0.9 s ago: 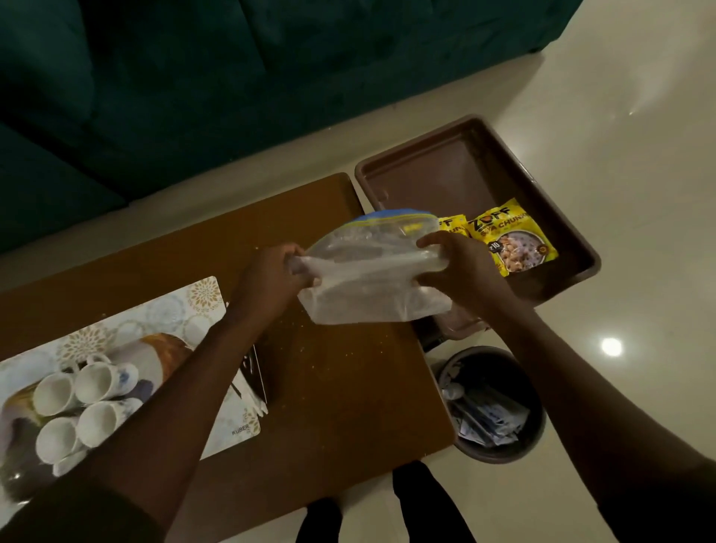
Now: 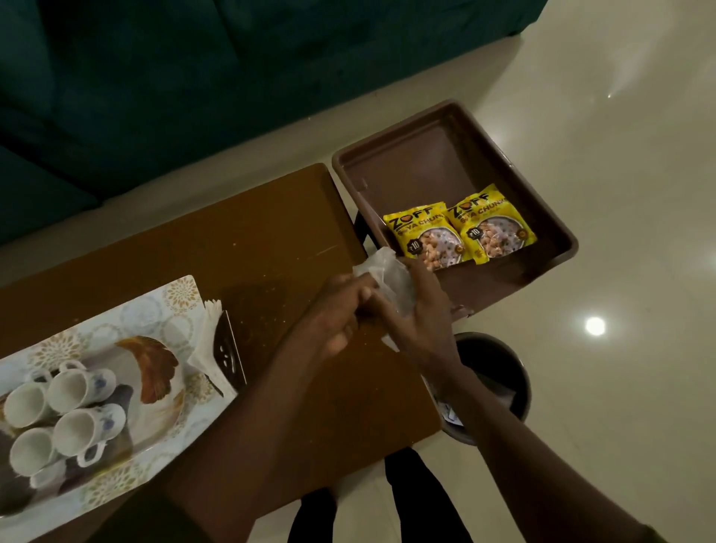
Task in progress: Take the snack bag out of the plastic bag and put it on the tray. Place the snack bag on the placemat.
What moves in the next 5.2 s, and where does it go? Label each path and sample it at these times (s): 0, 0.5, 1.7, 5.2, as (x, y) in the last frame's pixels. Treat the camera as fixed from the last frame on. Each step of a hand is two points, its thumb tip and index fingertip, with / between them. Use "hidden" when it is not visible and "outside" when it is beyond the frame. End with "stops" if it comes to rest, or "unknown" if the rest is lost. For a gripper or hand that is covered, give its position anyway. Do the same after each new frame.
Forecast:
clear plastic zip bag: (387, 282) (511, 333) (491, 367) hidden
yellow Zoff snack bag: (427, 237) (427, 237) (427, 237) outside
yellow Zoff snack bag: (491, 225) (491, 225) (491, 225) (134, 381)
left hand: (378, 285)/(387, 293) (487, 318)/(479, 327) (405, 256)/(407, 256) outside
right hand: (367, 289)/(387, 264) (523, 345)/(535, 318) (541, 274)/(537, 261) (144, 357)/(166, 338)

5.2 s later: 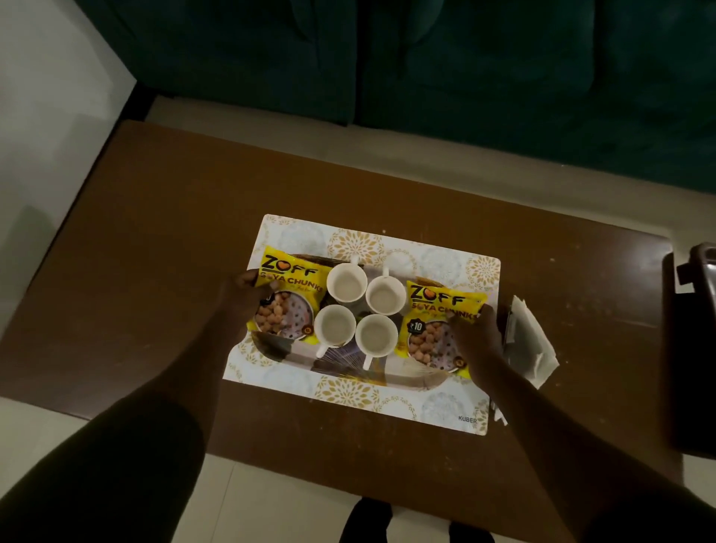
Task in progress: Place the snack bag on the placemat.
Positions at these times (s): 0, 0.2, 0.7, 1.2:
yellow Zoff snack bag: (288, 296) (289, 300) (290, 302) (300, 323)
yellow Zoff snack bag: (439, 327) (433, 328) (434, 326) (449, 348)
left hand: (275, 286)/(276, 279) (283, 288)/(274, 281) (280, 301)/(263, 281) (340, 290)/(318, 262)
right hand: (451, 311)/(466, 305) (443, 313)/(457, 310) (455, 329)/(464, 320) (522, 329)/(535, 298)

